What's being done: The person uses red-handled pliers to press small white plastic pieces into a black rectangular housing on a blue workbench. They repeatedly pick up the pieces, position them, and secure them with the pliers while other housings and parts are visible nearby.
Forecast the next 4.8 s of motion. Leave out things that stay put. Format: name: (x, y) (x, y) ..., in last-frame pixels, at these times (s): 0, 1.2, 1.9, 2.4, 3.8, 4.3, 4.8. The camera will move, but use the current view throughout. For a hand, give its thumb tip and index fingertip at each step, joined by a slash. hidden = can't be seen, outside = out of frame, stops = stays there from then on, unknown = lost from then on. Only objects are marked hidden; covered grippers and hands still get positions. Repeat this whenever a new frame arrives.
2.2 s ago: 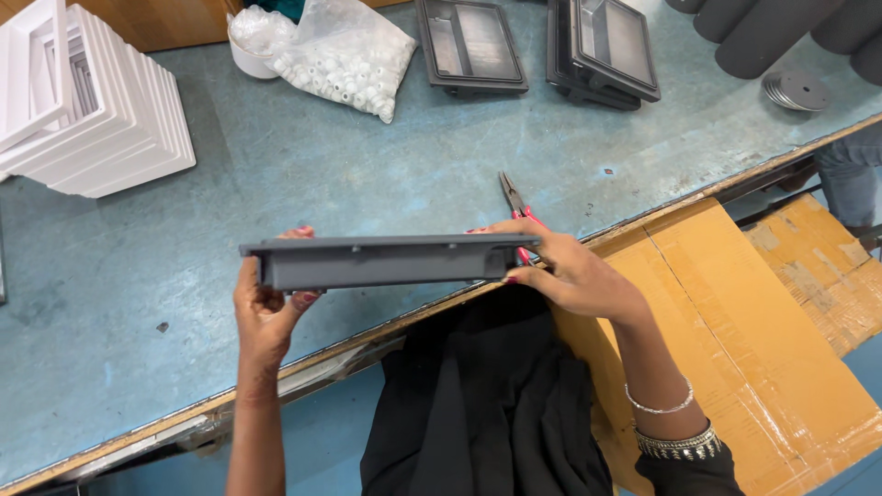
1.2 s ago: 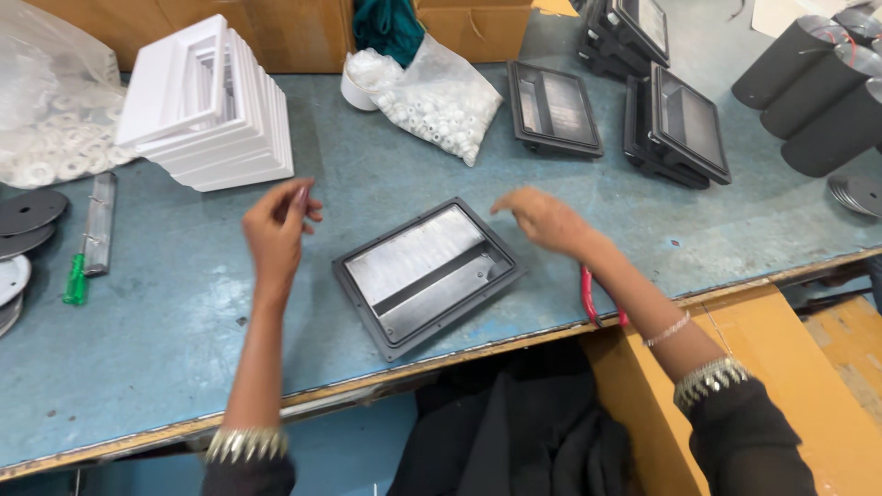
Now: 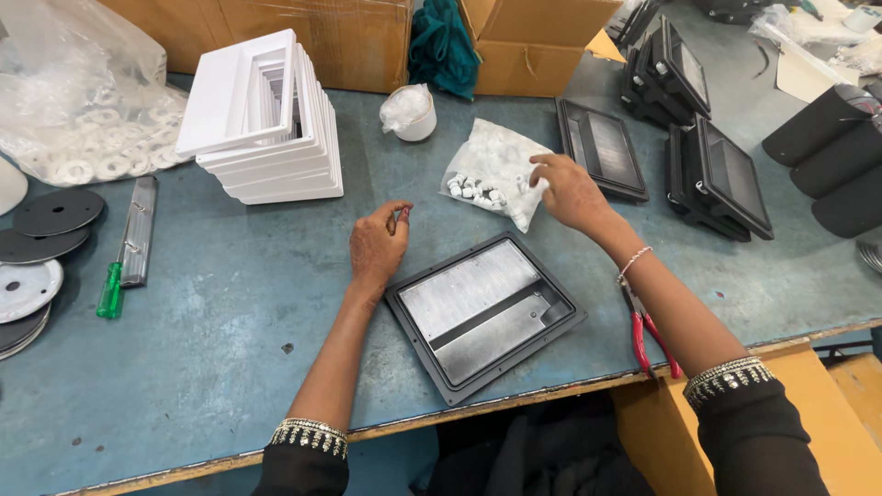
small clear bag of white plastic fittings: (496, 174) (501, 167) (501, 167) (501, 167) (511, 133) (491, 123) (469, 111)
white plastic cable gland: hidden hidden (465, 172) (436, 211) (411, 208) stops
left hand: (407, 215)/(408, 207) (405, 215)/(407, 211) (405, 214)/(406, 205) (431, 224)/(424, 200) (413, 211)/(411, 200) stops
right hand: (551, 190)/(536, 186) (477, 190)/(469, 171) (467, 178)/(463, 163) (451, 215)/(441, 201) (534, 108)/(536, 106) (530, 44)/(533, 43) (462, 48)/(471, 44)

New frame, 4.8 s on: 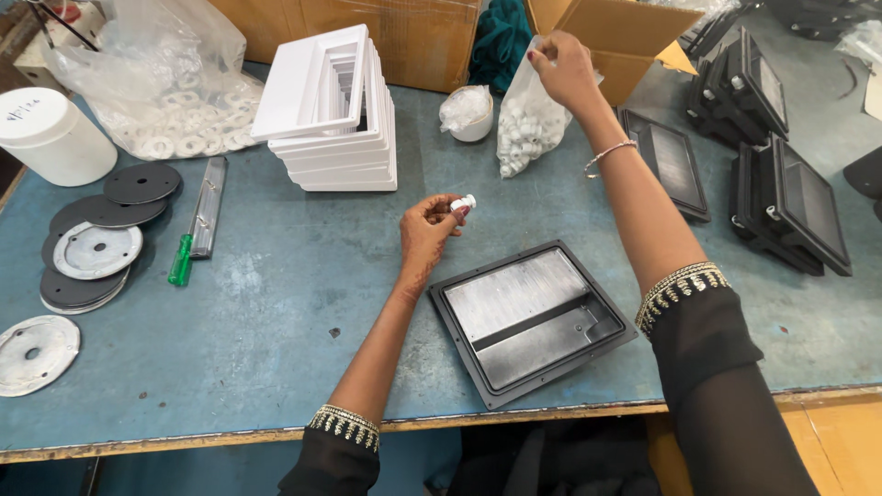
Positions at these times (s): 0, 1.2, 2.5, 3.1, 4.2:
small clear bag of white plastic fittings: (531, 117) (507, 122) (536, 144) stops
white plastic cable gland: (463, 204) (462, 210) (495, 231) (507, 242) (540, 303)
left hand: (463, 208)/(462, 196) (462, 213)/(461, 203) (494, 237)/(497, 226) (499, 242)/(503, 238) (531, 297)/(529, 300)
right hand: (531, 54)/(541, 51) (486, 109)/(493, 59) (512, 230)/(507, 223) (516, 258)/(515, 225) (540, 321)/(529, 285)

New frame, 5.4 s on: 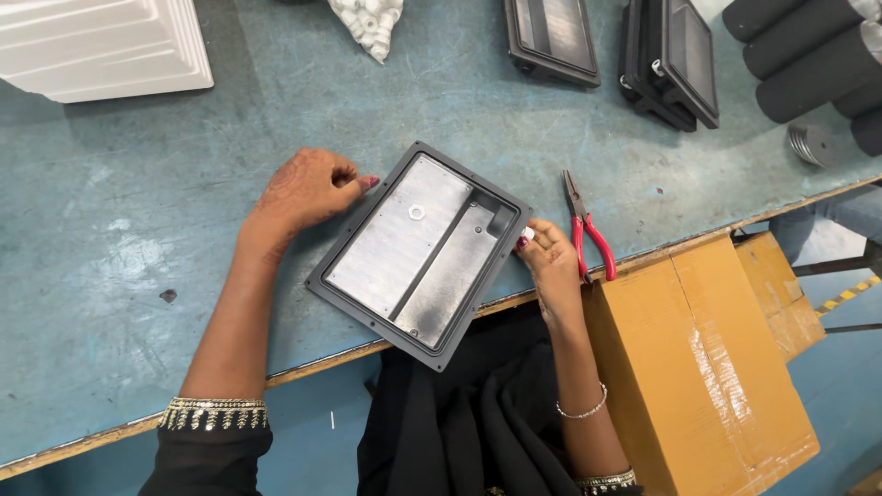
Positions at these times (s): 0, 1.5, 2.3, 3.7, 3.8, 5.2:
black rectangular housing: (419, 255) (418, 251) (411, 248) (410, 255) (410, 255) (389, 282)
white plastic cable gland: (528, 233) (488, 209) (478, 201) (452, 188) (452, 188) (430, 211)
white plastic lock nut: (416, 212) (416, 212) (416, 212) (416, 212) (416, 212) (449, 244)
left hand: (374, 183)/(353, 191) (369, 172)/(356, 172) (378, 178)/(361, 174) (354, 193)/(335, 208) (349, 192)/(332, 206) (408, 235)/(403, 214)
right hand: (522, 238)/(521, 220) (514, 226)/(511, 214) (504, 216)/(496, 215) (475, 205)/(475, 207) (475, 205)/(475, 207) (451, 228)/(457, 227)

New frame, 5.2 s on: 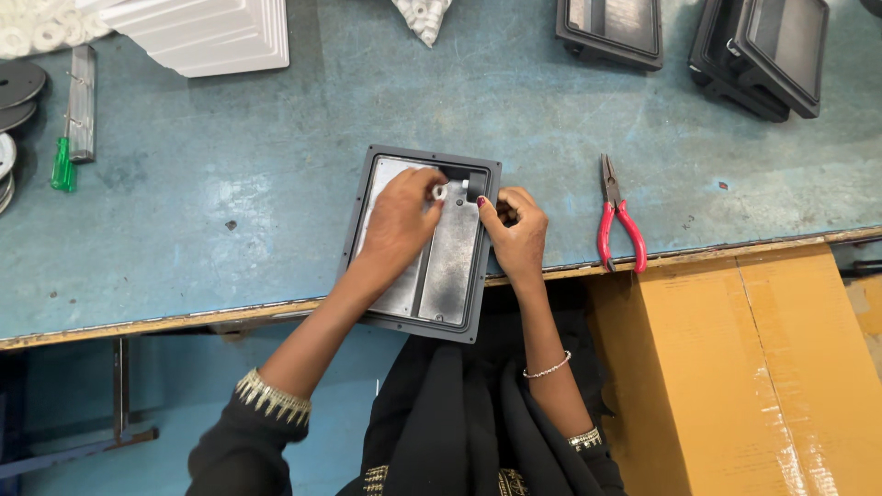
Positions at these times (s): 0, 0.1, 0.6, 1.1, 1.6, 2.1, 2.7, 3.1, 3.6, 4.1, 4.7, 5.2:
black rectangular housing: (419, 242) (418, 243) (421, 243) (419, 245) (420, 243) (425, 238) (423, 237) (422, 235) (421, 234) (422, 240) (404, 234) (402, 218)
white plastic cable gland: (464, 183) (464, 185) (465, 186) (464, 185) (466, 184) (466, 182) (466, 179) (466, 177) (466, 176) (459, 175) (450, 173) (414, 144)
white plastic lock nut: (438, 192) (451, 188) (464, 190) hidden hidden hidden hidden hidden hidden hidden hidden hidden
left hand: (440, 201)/(438, 182) (449, 197)/(450, 176) (458, 194)/(461, 176) (456, 191)/(464, 177) (457, 190)/(466, 174) (458, 186)/(464, 173) (455, 187)/(462, 171) (456, 184)/(462, 171) (455, 183)/(461, 169) (459, 176)/(460, 151) (479, 171)/(494, 161) (440, 122)/(446, 120)
right hand: (481, 201)/(489, 203) (480, 201)/(491, 204) (481, 201)/(491, 206) (479, 201)/(490, 204) (481, 200)/(491, 203) (481, 198)/(493, 196) (479, 197)/(489, 199) (479, 195)/(488, 196) (479, 195)/(487, 197) (477, 198)/(487, 194) (445, 359)/(439, 361) (413, 338)/(405, 304)

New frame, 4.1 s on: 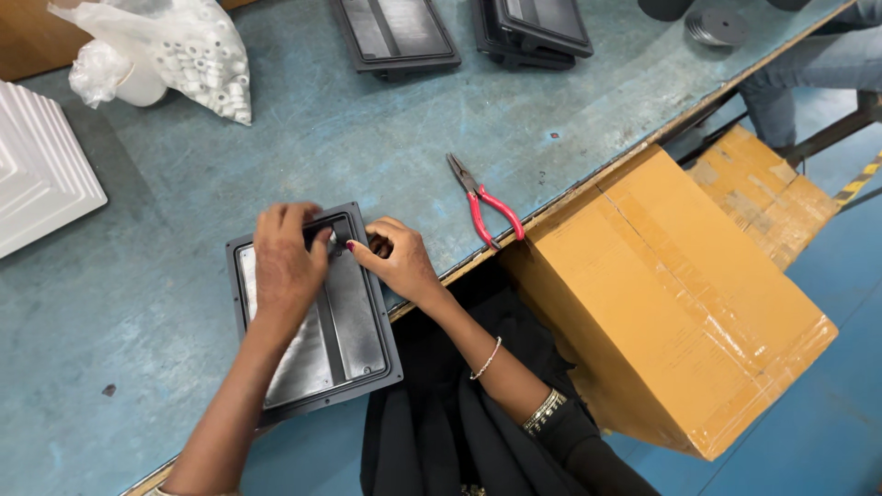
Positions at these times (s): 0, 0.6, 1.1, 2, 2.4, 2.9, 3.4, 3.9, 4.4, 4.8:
black rectangular housing: (313, 311) (293, 312) (290, 293) (339, 251) stops
white plastic cable gland: (325, 233) (316, 235) (271, 217) hidden hidden hidden hidden (296, 306) (295, 306) hidden
white plastic lock nut: hidden hidden hidden hidden (291, 304) (301, 305) (306, 302) (312, 291) (308, 300) (301, 294)
left hand: (326, 234)/(316, 211) (343, 223)/(356, 206) (287, 188)/(295, 181) (265, 295)/(249, 291) (267, 315)/(241, 296) (274, 314)/(255, 298) stops
right hand: (352, 248)/(362, 240) (376, 424)/(373, 427) (334, 421)/(317, 386) (418, 233)/(424, 192) (312, 305)/(307, 288) (300, 292)/(307, 288) (313, 310)/(311, 292) (318, 300)/(307, 284) (314, 306)/(310, 292) (302, 303)/(306, 283)

